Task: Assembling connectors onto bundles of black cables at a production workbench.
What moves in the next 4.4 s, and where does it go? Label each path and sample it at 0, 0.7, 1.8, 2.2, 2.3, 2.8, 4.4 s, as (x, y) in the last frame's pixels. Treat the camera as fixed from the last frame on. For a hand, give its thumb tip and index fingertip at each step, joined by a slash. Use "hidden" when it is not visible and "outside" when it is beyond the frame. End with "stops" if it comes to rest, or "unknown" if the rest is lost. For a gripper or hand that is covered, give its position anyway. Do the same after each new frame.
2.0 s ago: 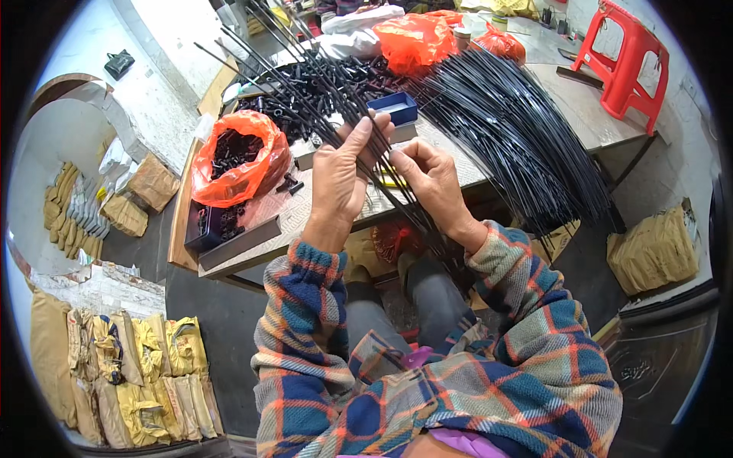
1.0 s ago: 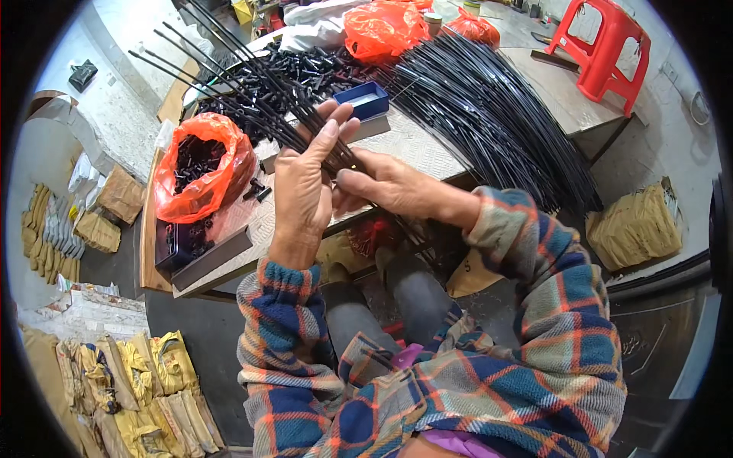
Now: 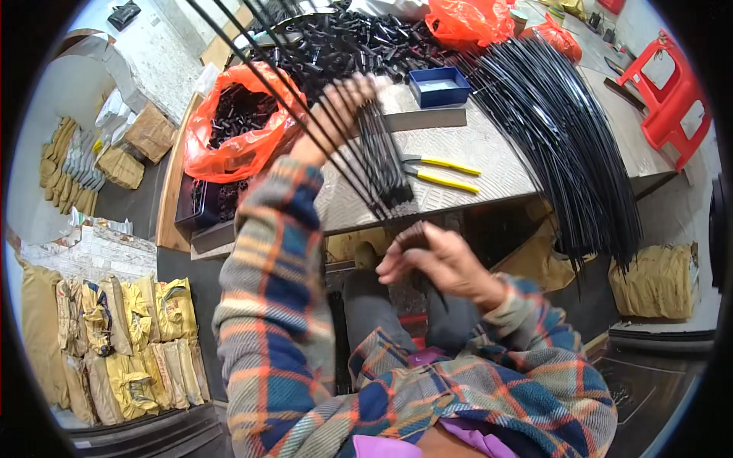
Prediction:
bundle of thin black rods: (361, 132) (381, 191) (382, 196) (382, 204) (385, 204) (378, 208) (380, 214)
left hand: (371, 100)/(387, 84) (394, 225)/(389, 173) (381, 210)/(396, 180) (386, 218)/(392, 179) (392, 226)/(389, 179) (364, 204)/(384, 173) (392, 221)/(388, 172)
right hand: (413, 247)/(397, 246) (387, 243)/(379, 237) (357, 92)/(377, 99) (435, 76)/(435, 74) (447, 85)/(446, 81) (399, 95)/(392, 94) (386, 106)/(379, 103)

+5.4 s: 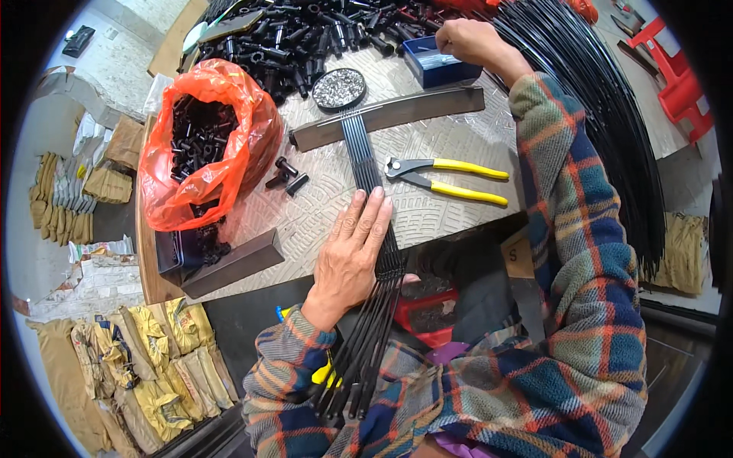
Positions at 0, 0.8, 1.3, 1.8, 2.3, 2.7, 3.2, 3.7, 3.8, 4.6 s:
bundle of thin black rods: (388, 258) (388, 258) (388, 260) (387, 260) (387, 260) (388, 260) (387, 246) (384, 223) (382, 221) (380, 295)
right hand: (449, 44)/(442, 43) (396, 98)/(373, 99) (385, 100)/(364, 102) (378, 100)/(371, 99) (370, 98)/(357, 93) (363, 100)/(358, 91) (441, 55)/(440, 48) (441, 55)/(436, 48) (437, 54)/(431, 46) (494, 284)/(473, 311)

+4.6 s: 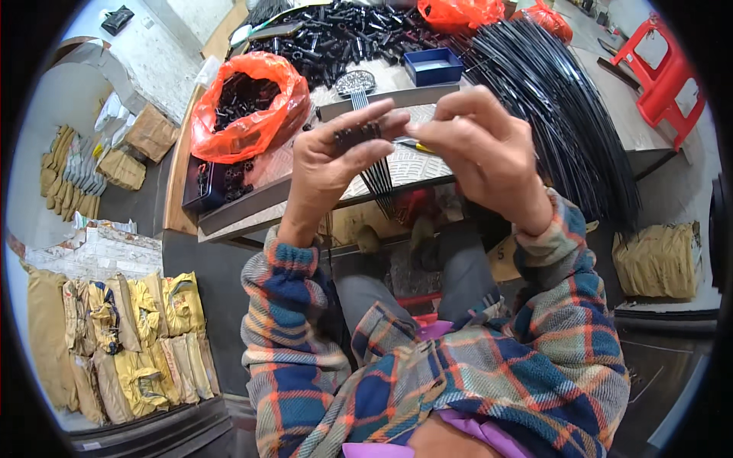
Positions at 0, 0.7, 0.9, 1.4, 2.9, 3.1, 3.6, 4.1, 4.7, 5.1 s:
bundle of thin black rods: (372, 160) (376, 164) (374, 164) (374, 166) (370, 169) (373, 178) (394, 216) (443, 257) (404, 254) (407, 301)
thin silver wire: hidden hidden hidden hidden hidden hidden (347, 123) (368, 178) (384, 223) (388, 283)
thin silver wire: (403, 134) hidden hidden hidden (369, 138) hidden hidden hidden (392, 228) (395, 289)
left hand: (386, 151)/(382, 102) (395, 144)/(403, 123) (395, 149)/(404, 130) (391, 152)/(401, 129) (384, 164)/(388, 136) (389, 178)/(381, 140) (393, 198)/(403, 169) (382, 244)/(353, 225) (422, 290)/(419, 280) (408, 296)/(422, 290)
right hand: (436, 127)/(418, 119) (426, 129)/(396, 117) (421, 137)/(395, 120) (421, 139)/(393, 123) (399, 136)/(379, 114) (376, 151)/(357, 126) (481, 305)/(461, 296) (604, 333)/(608, 307) (415, 307)/(409, 304) (425, 329)/(423, 323)

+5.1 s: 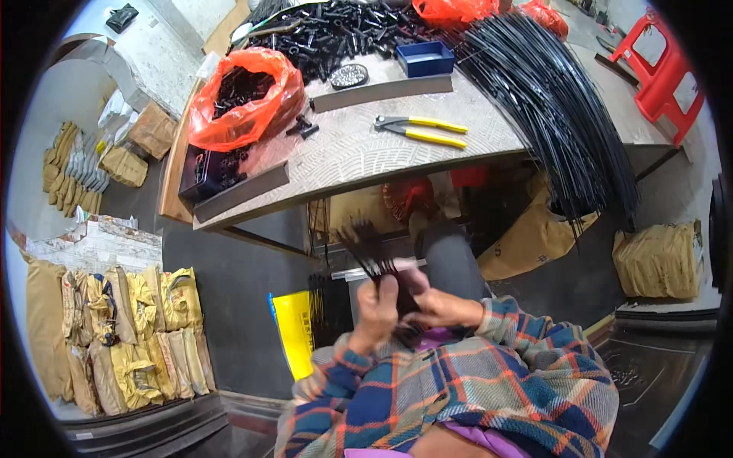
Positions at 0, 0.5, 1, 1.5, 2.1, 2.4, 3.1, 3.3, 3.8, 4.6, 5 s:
bundle of thin black rods: (395, 286) (397, 275) (389, 274) (389, 287) (417, 329) (421, 319) stops
short black plastic connector: (309, 131) (309, 131) (309, 131) (310, 127) (404, 208) (407, 214) (402, 227) (401, 227) (400, 228) (397, 239) (396, 243)
long black plastic connector: hidden hidden hidden hidden (424, 190) (424, 190) (412, 202) (406, 201) (406, 202) (404, 208) (401, 213)
thin silver wire: (376, 267) (375, 230) (369, 218) (366, 221) (400, 228) (413, 227) (422, 243) (424, 244) (420, 241) stops
thin silver wire: (383, 274) (381, 235) (373, 223) (371, 227) (407, 236) (419, 235) (425, 249) stops
left hand: (392, 275)/(409, 272) (385, 241)/(396, 245) (378, 224)/(390, 231) (377, 230)/(390, 238) (382, 243)/(400, 244) (397, 244)/(412, 245) (410, 262)/(399, 242) (410, 262)/(397, 241) (409, 260)/(397, 241) (406, 257)/(393, 240) (404, 260)/(391, 244)
right hand: (415, 318)/(413, 312) (365, 101)/(347, 103) (380, 45)/(386, 40) (318, 132)/(317, 123) (407, 207)/(398, 199) (405, 202)/(397, 200) (391, 215)/(398, 216) (386, 214)/(397, 216) (382, 217)/(403, 218) (380, 231)/(407, 218) (381, 235)/(398, 223)

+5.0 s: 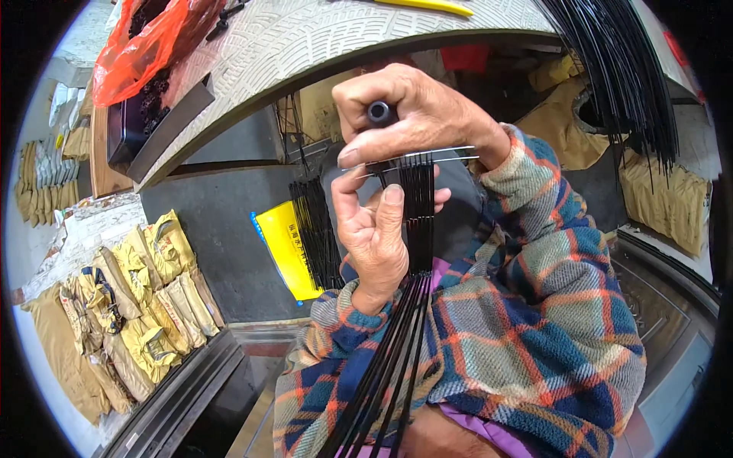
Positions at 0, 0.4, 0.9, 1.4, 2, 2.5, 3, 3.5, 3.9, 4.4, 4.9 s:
bundle of thin black rods: (420, 269) (415, 270) (418, 271) (423, 272) (423, 274) (422, 272) (405, 286) (403, 289) (401, 290) (398, 290) (404, 286)
short black plastic connector: (376, 166) (351, 145) (350, 150) (339, 158) (328, 172) (330, 176) hidden hidden hidden hidden hidden
long black plastic connector: (380, 114) (455, 156) (429, 165) (416, 187) (412, 205) (404, 186) (360, 121) (352, 120) (345, 125) (341, 134) (322, 136)
thin silver wire: (412, 153) (391, 139) (379, 149) (371, 156) (368, 171) (362, 161) (397, 156) (394, 155) (388, 152) (386, 155) (358, 160)
thin silver wire: (419, 164) (390, 152) (387, 158) (379, 165) (376, 178) (370, 168) (386, 165) (376, 164) (375, 162) (372, 166) (371, 166)
left hand: (391, 189)/(369, 161) (374, 181)/(354, 158) (363, 187)/(339, 163) (351, 187)/(336, 164) (338, 200)/(331, 172) (336, 206)/(337, 175) (364, 188)/(360, 163) (370, 179)/(366, 157) (370, 180)/(358, 148) (369, 185)/(355, 154) (338, 188)/(342, 159)
right hand: (351, 153)/(376, 132) (416, 137)/(397, 122) (384, 190)/(378, 173) (369, 197)/(367, 163) (367, 210)/(369, 189) (363, 206)/(354, 189) (331, 109)/(310, 97) (346, 132)/(313, 92) (358, 140)/(307, 89) (356, 154)/(301, 103) (361, 185)/(389, 99)

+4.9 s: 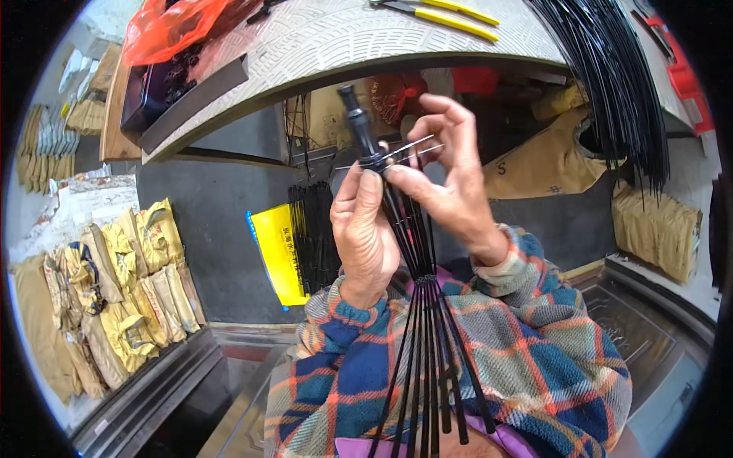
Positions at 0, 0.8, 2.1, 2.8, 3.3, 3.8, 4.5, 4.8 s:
bundle of thin black rods: (424, 275) (430, 269) (340, 216) (336, 240) (319, 234) (326, 235) (328, 240) (329, 250)
long black plastic connector: (361, 126) (336, 145) (285, 169) (271, 194) (265, 204) (268, 201) (276, 218) (278, 234)
left hand: (371, 176)/(375, 150) (349, 190)/(365, 157) (311, 201)/(300, 175) (308, 226)/(293, 195) (291, 223)/(288, 207) (293, 228)/(289, 200) (289, 247)/(303, 202) (298, 269)/(316, 214)
right hand: (392, 175)/(427, 102) (381, 191)/(372, 184) (341, 208)/(343, 187) (320, 220)/(324, 197) (324, 229)/(329, 213) (324, 221)/(319, 210) (328, 231)/(333, 218) (334, 256)/(344, 234)

